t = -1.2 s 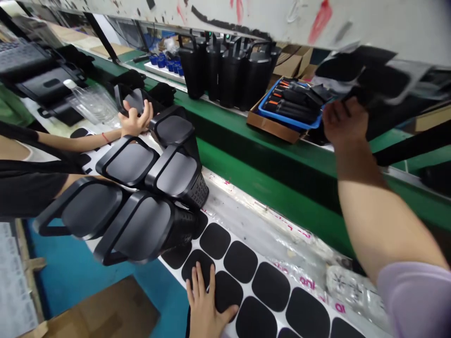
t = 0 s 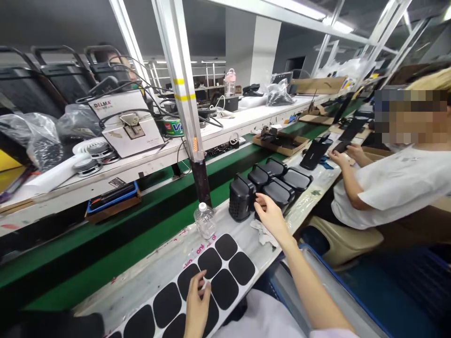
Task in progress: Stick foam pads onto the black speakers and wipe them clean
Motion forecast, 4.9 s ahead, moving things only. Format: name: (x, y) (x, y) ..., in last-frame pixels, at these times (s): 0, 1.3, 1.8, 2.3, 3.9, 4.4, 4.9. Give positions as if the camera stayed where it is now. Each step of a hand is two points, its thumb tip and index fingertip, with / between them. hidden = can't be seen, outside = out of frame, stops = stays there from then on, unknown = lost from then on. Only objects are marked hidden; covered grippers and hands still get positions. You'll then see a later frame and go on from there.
black speaker with handle: (241, 198) hidden (185, 299) (167, 310) (166, 297) (172, 284) (187, 283)
left hand: (206, 279)/(205, 271) (205, 305)/(197, 279) unknown

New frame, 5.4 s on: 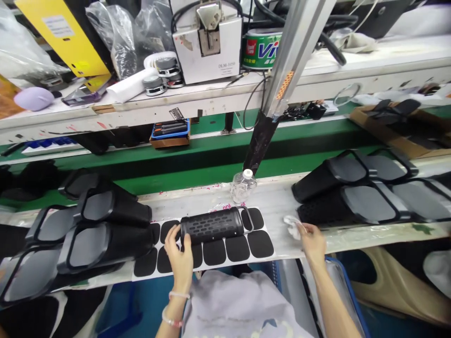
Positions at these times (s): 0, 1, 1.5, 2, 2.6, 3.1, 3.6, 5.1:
black speaker with handle: (213, 226) (226, 225) (226, 225) (226, 225) (226, 225) (226, 225) (226, 225) (176, 247)
white cloth: (295, 227) (241, 245) (234, 237) (240, 228) (258, 230) (278, 201) (278, 205) (179, 232)
clear plastic bottle with white cap: (243, 187) (243, 187) (243, 187) (243, 187) (243, 187) (237, 176) (241, 181) (256, 184)
left hand: (189, 231)/(181, 225) (215, 208)/(210, 219) (220, 224)/(217, 217) (264, 262)/(272, 241) (247, 201)/(230, 179) (242, 186)/(258, 172) (245, 191)/(263, 179) (195, 239)/(191, 229)
right hand: (296, 221)/(302, 225) (262, 246)/(251, 233) (260, 224)/(253, 221) unknown

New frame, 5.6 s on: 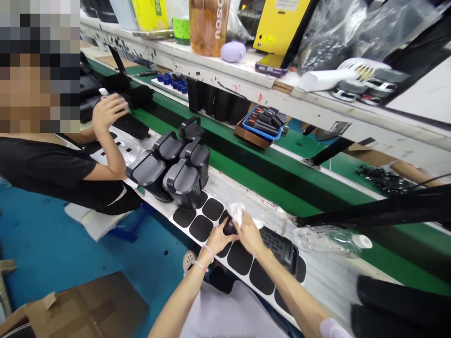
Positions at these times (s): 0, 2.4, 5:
black speaker with handle: (268, 244) (271, 245) (321, 274)
white cloth: (240, 214) (303, 241) (390, 262)
left hand: (237, 234)/(231, 216) (240, 221)/(235, 213) (257, 294)/(218, 206)
right hand: (235, 223)/(234, 210) (308, 251)/(300, 253) (391, 263)/(376, 252)

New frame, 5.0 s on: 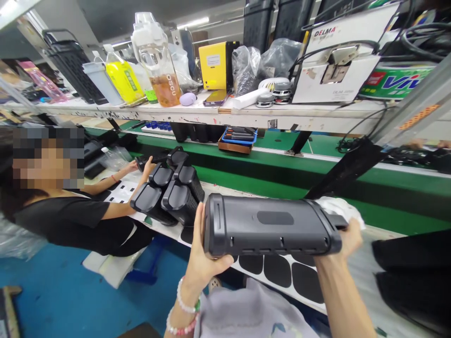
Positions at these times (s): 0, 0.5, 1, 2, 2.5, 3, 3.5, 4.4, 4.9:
black speaker with handle: (269, 226) (273, 235) (252, 229) (257, 228) (257, 232) (250, 228) (251, 229) (261, 234) (250, 230)
white cloth: (342, 210) (319, 221) (303, 228) (240, 215) (238, 223) (289, 217) (269, 218) (239, 220) (268, 221)
left hand: (231, 255)/(198, 205) (210, 246)/(207, 210) (231, 223)/(224, 211) (230, 231)/(222, 213) (226, 231)/(222, 215) (228, 237)/(219, 221) (229, 214)/(227, 207) (225, 228)/(222, 217) (226, 227)/(223, 216)

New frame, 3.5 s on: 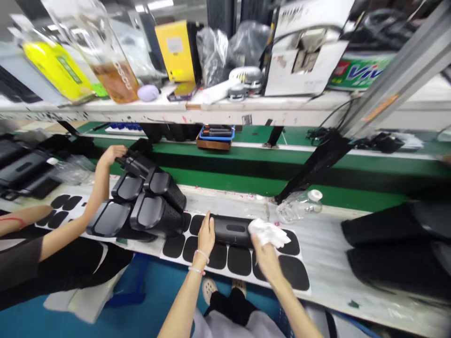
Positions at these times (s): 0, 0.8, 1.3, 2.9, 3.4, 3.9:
black speaker with handle: (236, 232) (246, 235) (235, 232) (230, 226) (218, 222) (233, 230)
white cloth: (252, 219) (223, 225) (251, 220) hidden hidden hidden
left hand: (212, 219)/(209, 212) (209, 235)/(205, 223) (210, 235)/(206, 222) (211, 239)/(205, 222) (214, 240)/(205, 220) (212, 237)/(206, 221)

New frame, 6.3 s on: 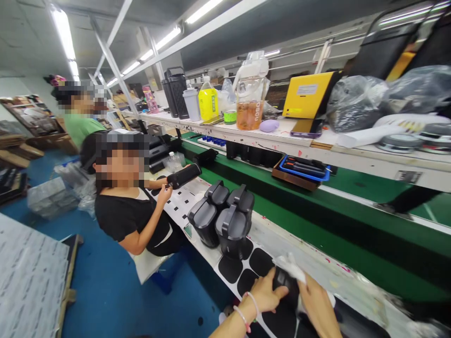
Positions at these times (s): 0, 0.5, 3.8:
white cloth: (292, 269) (320, 245) outside
left hand: (288, 293)/(278, 270) (287, 293)/(276, 270) outside
right hand: (302, 277)/(295, 264) (324, 256)/(319, 258) outside

